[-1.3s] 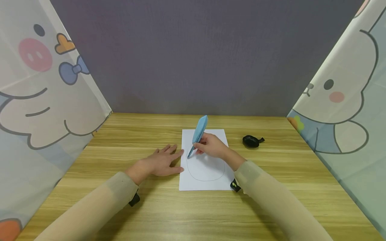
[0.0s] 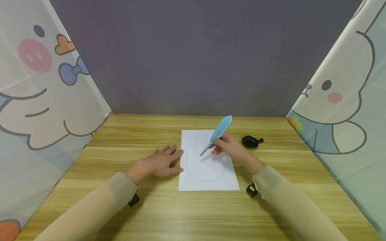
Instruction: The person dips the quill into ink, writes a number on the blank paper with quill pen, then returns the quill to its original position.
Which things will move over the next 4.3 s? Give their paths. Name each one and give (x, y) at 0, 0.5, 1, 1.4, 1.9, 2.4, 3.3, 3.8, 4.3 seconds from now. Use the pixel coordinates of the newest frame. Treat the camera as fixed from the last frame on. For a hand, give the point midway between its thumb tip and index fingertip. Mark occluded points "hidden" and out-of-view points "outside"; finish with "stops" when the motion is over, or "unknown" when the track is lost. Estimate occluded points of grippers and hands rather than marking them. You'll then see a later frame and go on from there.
blue feather quill pen: (217, 135) (227, 135) (232, 136) (234, 144) (244, 148) (263, 153) (266, 157) stops
right hand: (212, 143) (222, 143) (226, 142) (230, 143) (243, 144) (264, 150) (266, 154) stops

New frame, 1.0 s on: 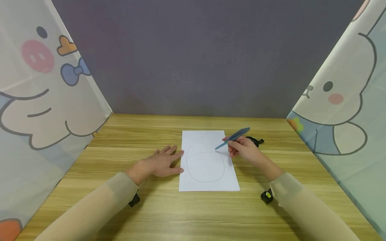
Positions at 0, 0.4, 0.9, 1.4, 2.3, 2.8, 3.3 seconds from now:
blue feather quill pen: (232, 137) (235, 145) (244, 148) (263, 154) (266, 158) stops
right hand: (227, 143) (231, 144) (244, 145) (264, 151) (266, 155) stops

